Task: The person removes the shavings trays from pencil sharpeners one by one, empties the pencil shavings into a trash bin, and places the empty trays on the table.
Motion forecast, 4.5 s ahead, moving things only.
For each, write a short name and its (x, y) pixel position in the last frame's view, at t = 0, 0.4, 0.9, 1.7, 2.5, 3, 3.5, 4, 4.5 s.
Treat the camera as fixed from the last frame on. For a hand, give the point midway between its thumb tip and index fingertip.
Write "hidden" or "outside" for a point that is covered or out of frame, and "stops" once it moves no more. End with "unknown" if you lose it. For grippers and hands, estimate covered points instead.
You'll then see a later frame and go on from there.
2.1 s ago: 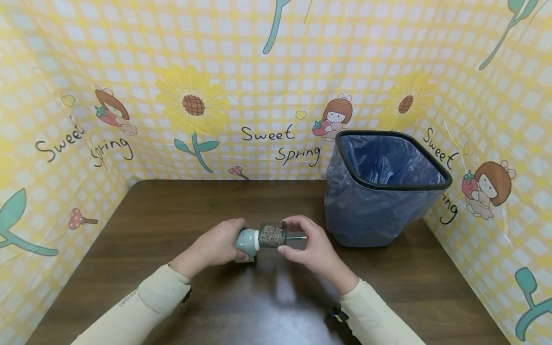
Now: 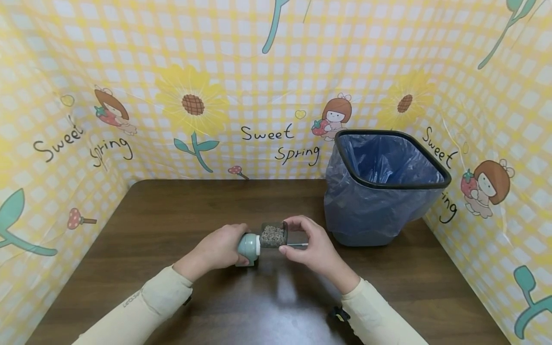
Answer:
clear shavings tray: (273, 235) (274, 233) (272, 232) (275, 229) (270, 223) (274, 212) (276, 204) (281, 198) (288, 191)
right hand: (273, 235) (272, 234) (271, 234) (274, 230) (269, 223) (274, 213) (277, 205) (282, 198) (289, 193)

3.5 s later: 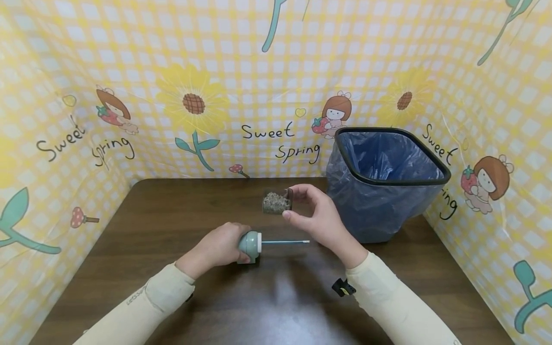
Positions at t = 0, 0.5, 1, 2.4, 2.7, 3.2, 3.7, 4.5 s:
clear shavings tray: (277, 201) (281, 196) (288, 188) (296, 173) (298, 170) (304, 167) (308, 162) (316, 156)
right hand: (277, 202) (283, 196) (289, 190) (297, 176) (300, 173) (305, 169) (311, 165) (318, 160)

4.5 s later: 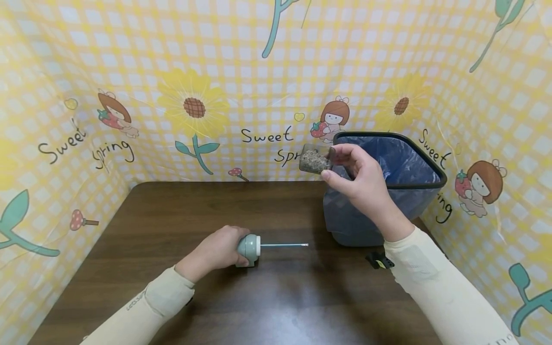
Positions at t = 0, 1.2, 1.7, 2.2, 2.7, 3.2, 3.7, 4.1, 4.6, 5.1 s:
clear shavings tray: (316, 159) (323, 155) (329, 153) (336, 151) (340, 149) (347, 147) (355, 146) (360, 142) (364, 140) (370, 139)
right hand: (317, 163) (325, 158) (331, 156) (337, 155) (341, 152) (346, 151) (355, 149) (360, 146) (364, 144) (370, 143)

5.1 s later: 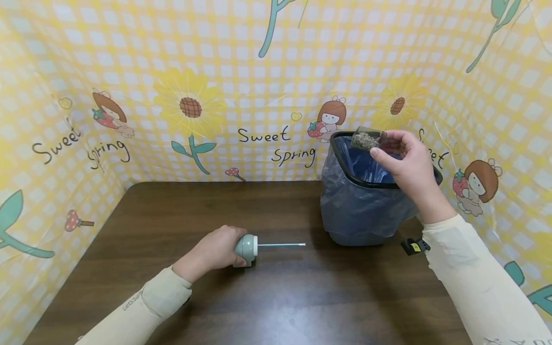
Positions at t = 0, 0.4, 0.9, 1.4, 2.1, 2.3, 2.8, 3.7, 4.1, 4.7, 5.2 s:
clear shavings tray: (367, 139) (371, 139) (376, 137) (382, 137) (383, 137) (384, 137) (389, 138) (387, 137) (386, 138) stops
right hand: (367, 143) (370, 143) (375, 142) (381, 141) (381, 140) (382, 139) (385, 140) (381, 140) stops

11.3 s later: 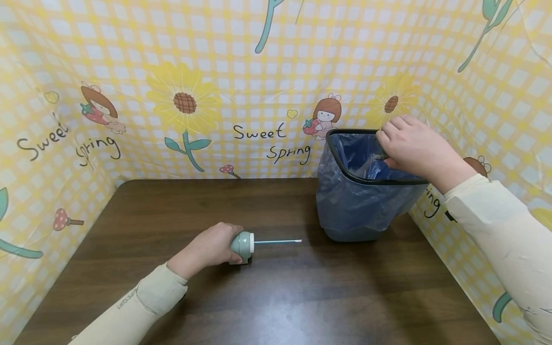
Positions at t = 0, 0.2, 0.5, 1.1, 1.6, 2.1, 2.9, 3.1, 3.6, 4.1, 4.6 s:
right hand: (374, 151) (375, 152) (376, 151) (372, 145) (369, 143) (368, 143) (364, 144) (363, 146) (365, 146) (366, 146) (369, 155)

